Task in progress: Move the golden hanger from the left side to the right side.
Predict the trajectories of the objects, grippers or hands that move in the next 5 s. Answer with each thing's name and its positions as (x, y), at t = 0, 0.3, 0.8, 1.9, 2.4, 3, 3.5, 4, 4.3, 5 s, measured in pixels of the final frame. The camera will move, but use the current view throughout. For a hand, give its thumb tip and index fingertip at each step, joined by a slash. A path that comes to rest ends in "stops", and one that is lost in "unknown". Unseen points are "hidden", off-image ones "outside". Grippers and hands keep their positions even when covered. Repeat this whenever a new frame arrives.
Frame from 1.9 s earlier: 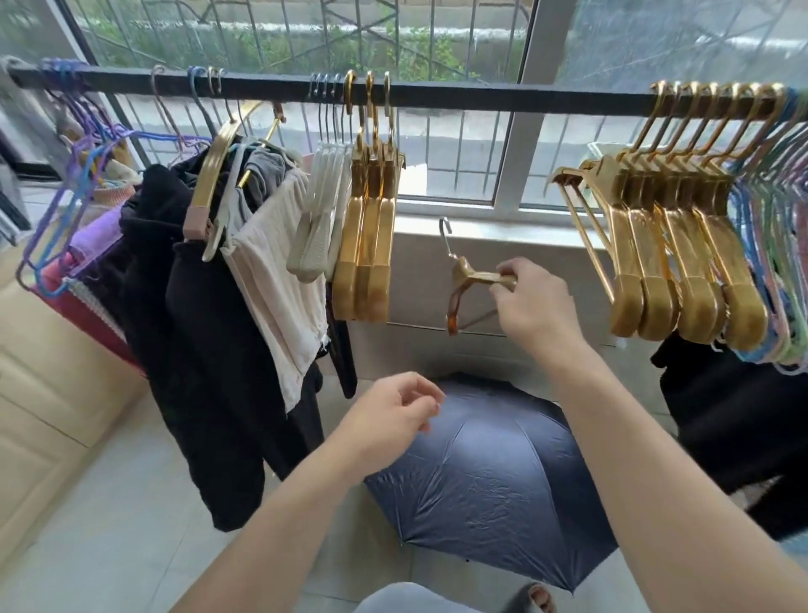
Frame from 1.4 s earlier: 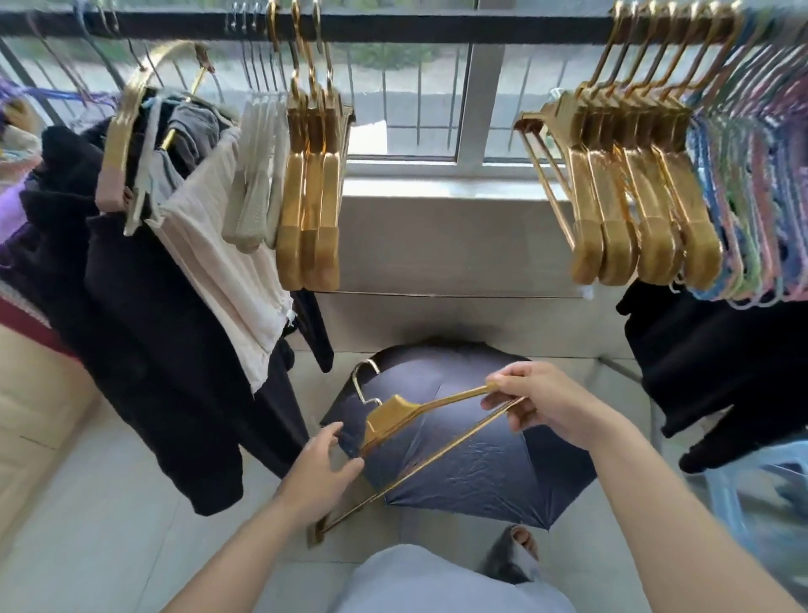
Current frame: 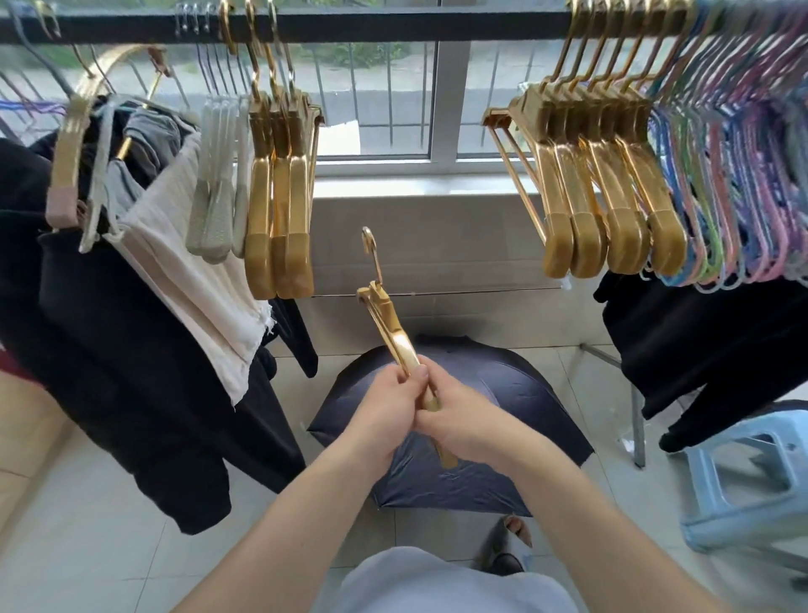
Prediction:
golden hanger: (394, 335) (429, 278) (543, 117) (529, 141) (528, 151) stops
golden hanger: (300, 174) (300, 174) (300, 174) (300, 174) (303, 138) (297, 100) (435, 325) (387, 419) (341, 411) (473, 169)
left hand: (422, 365)/(430, 378) (456, 316)/(467, 330) (449, 196)/(461, 179) (326, 193)/(328, 206) (304, 220)/(293, 232) (260, 115)/(245, 119) (405, 260)/(400, 270) (236, 402)/(261, 396) (193, 422)/(219, 420) (341, 280)/(361, 279)
right hand: (402, 409)/(401, 359) (450, 341)/(457, 293) (565, 151)/(558, 130) (544, 196)/(558, 199) (485, 189)/(487, 180) (465, 241)/(461, 236) (482, 361)/(490, 333) (456, 462)/(466, 468) (453, 442)/(463, 455) (497, 251)/(497, 261)

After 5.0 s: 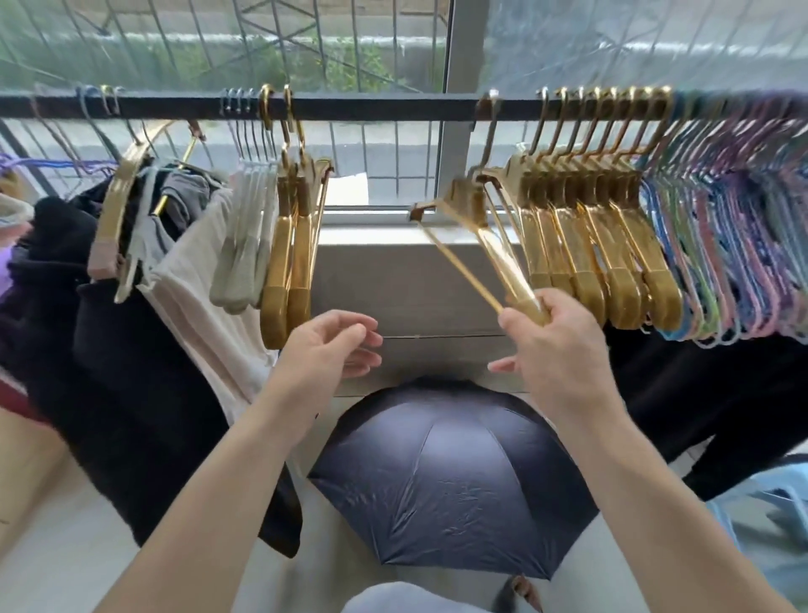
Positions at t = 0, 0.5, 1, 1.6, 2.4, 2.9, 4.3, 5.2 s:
golden hanger: (482, 234) (513, 202) (510, 213) (525, 213) stops
golden hanger: (304, 225) (304, 225) (304, 225) (304, 225) (315, 229) (317, 188) (362, 430) (499, 199)
left hand: (357, 331)/(375, 330) (341, 348)/(361, 346) (351, 346)/(364, 337) (300, 289)/(271, 248) (319, 286)/(313, 291) (312, 224)/(307, 237) (208, 473)/(220, 473) (302, 298)/(316, 302)
right hand: (505, 308)/(505, 316) (526, 245)/(532, 247) (518, 274)/(527, 241) (479, 352)/(480, 313) (467, 366)/(461, 339) (463, 365)/(455, 343) (456, 461)/(464, 479) (524, 264)/(534, 215)

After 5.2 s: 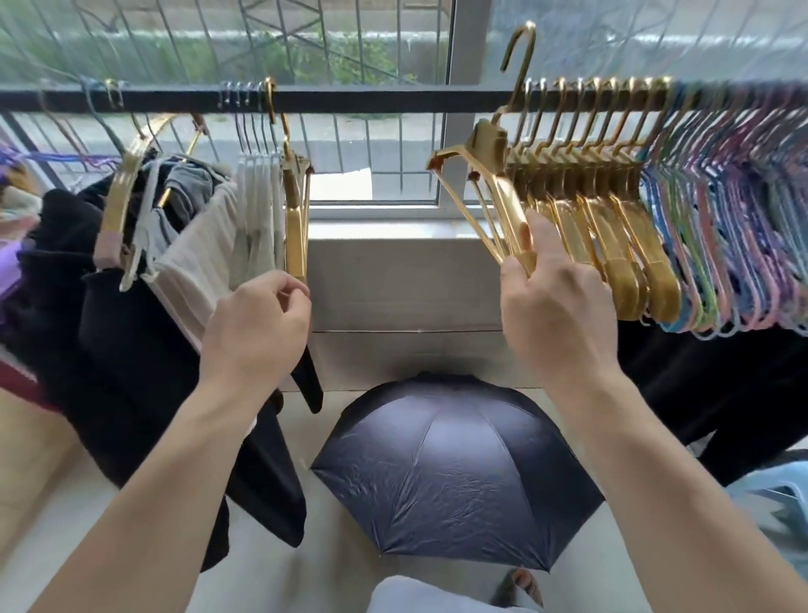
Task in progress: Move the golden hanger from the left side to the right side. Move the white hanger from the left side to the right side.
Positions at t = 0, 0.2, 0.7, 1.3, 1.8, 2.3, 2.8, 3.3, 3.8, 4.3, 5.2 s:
golden hanger: (495, 192) (498, 189) (492, 212) (495, 238) (493, 214) stops
golden hanger: (297, 217) (297, 217) (297, 217) (298, 205) (321, 201) (311, 155) (373, 347) (300, 311) (328, 151) (509, 239) (488, 199)
left hand: (300, 289)/(313, 293) (300, 287)/(314, 295) (308, 279)/(316, 295) (305, 283)/(272, 255) (337, 284)/(305, 283) (299, 190)/(283, 179) (312, 309)/(297, 331) outside/(51, 252) (333, 233)/(345, 244) (427, 280)/(430, 269) (287, 306)/(303, 298)
right hand: (517, 255)/(528, 207) (526, 231)/(528, 187) (503, 263)/(517, 214) (487, 205)/(483, 181) (489, 288)/(485, 268) (447, 304)/(444, 280) (420, 362)/(432, 339) (428, 395)/(448, 414) (423, 318)/(406, 306) (507, 320)/(498, 316) (477, 232)/(470, 247)

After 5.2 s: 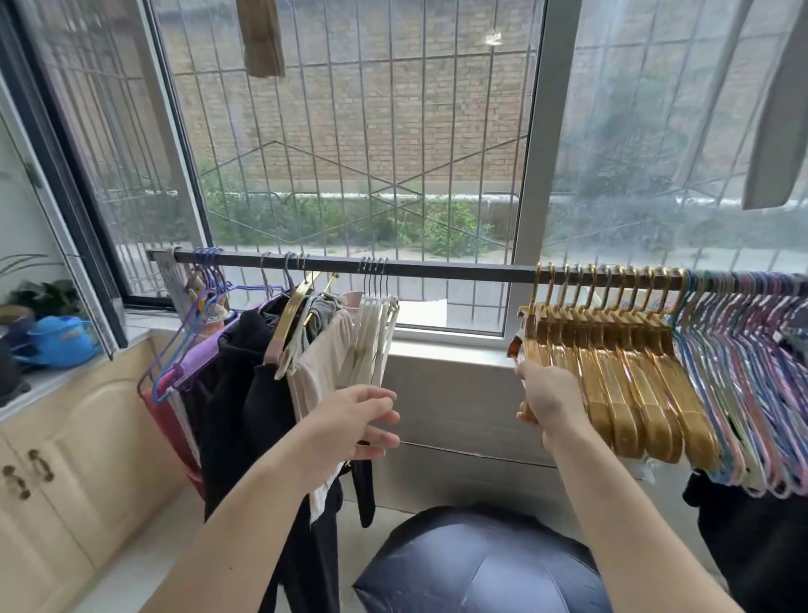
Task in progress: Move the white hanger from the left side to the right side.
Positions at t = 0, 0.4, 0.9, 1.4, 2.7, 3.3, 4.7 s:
white hanger: (384, 339) (384, 339) (384, 339) hidden (389, 313) (382, 326) (416, 606)
left hand: (387, 404)/(397, 400) (403, 412)/(413, 414) (475, 328)/(479, 335) (550, 268)/(541, 277) (398, 363)/(400, 337) (356, 362)/(374, 324) outside
right hand: (521, 369)/(516, 380) (524, 383)/(545, 382) (518, 378)/(549, 354) (545, 397)/(544, 358) (485, 371)/(491, 383) (460, 392)/(456, 405) (547, 583)/(513, 592)

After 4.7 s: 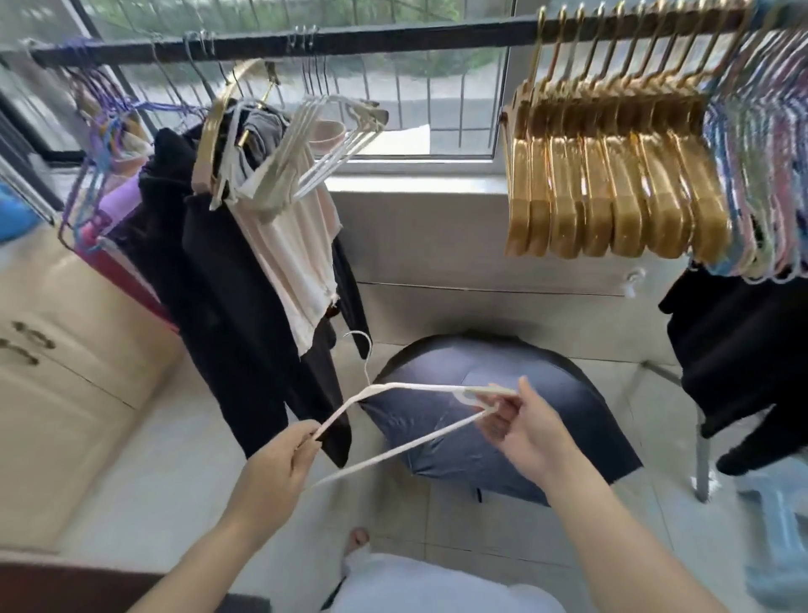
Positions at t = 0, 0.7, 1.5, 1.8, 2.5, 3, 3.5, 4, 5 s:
white hanger: (398, 411) (448, 406) (397, 377) (411, 373) (462, 182) (507, 131) (502, 139) (501, 133) (505, 149)
white hanger: (316, 149) (316, 149) (316, 149) (316, 149) (316, 149) (322, 151) (326, 149) (329, 150) (344, 132)
left hand: (316, 442)/(327, 441) (336, 405)/(332, 437) (289, 387)/(283, 413) (299, 365)/(300, 386) (299, 232)/(311, 243) (278, 179)/(274, 194) (296, 172)/(285, 183) (266, 154)/(277, 137) (321, 121)/(313, 104)
right hand: (523, 382)/(491, 393) (575, 419)/(554, 413) (513, 369)/(502, 393) (488, 388)/(511, 410) (477, 209)/(468, 158) (496, 143)/(504, 123) (474, 153)/(498, 152) (469, 167)/(472, 173) (495, 170)/(486, 188)

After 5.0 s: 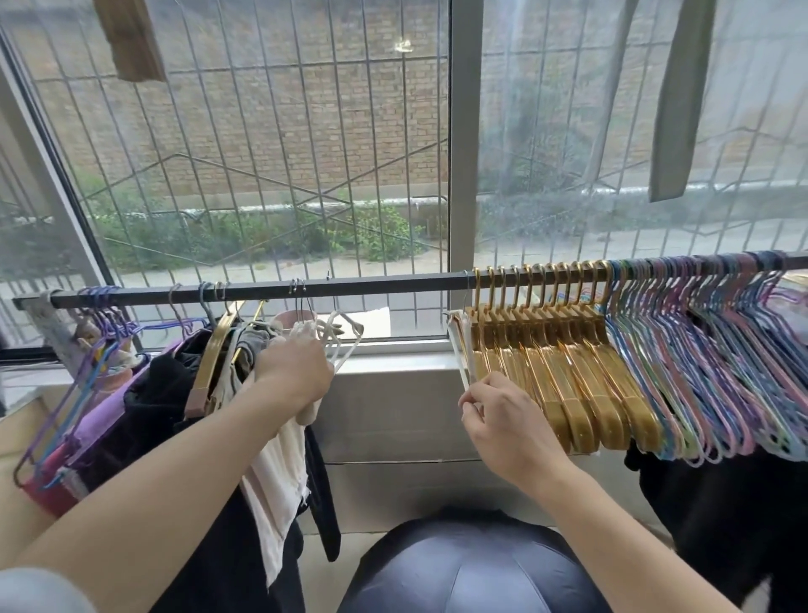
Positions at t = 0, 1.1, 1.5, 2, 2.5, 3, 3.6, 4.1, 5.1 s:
white hanger: (326, 341) (408, 546) outside outside outside (385, 611) (399, 475) (450, 345) (451, 338)
left hand: (316, 354)/(308, 337) (331, 557)/(320, 587) outside outside outside (280, 606)/outside (295, 504)/(291, 476) (305, 394)/(312, 405) (300, 385)/(301, 402)
right hand: (468, 396)/(462, 409) (502, 570)/(496, 583) outside outside outside outside (469, 523)/(463, 534) (455, 366)/(457, 360) (435, 362)/(448, 354)

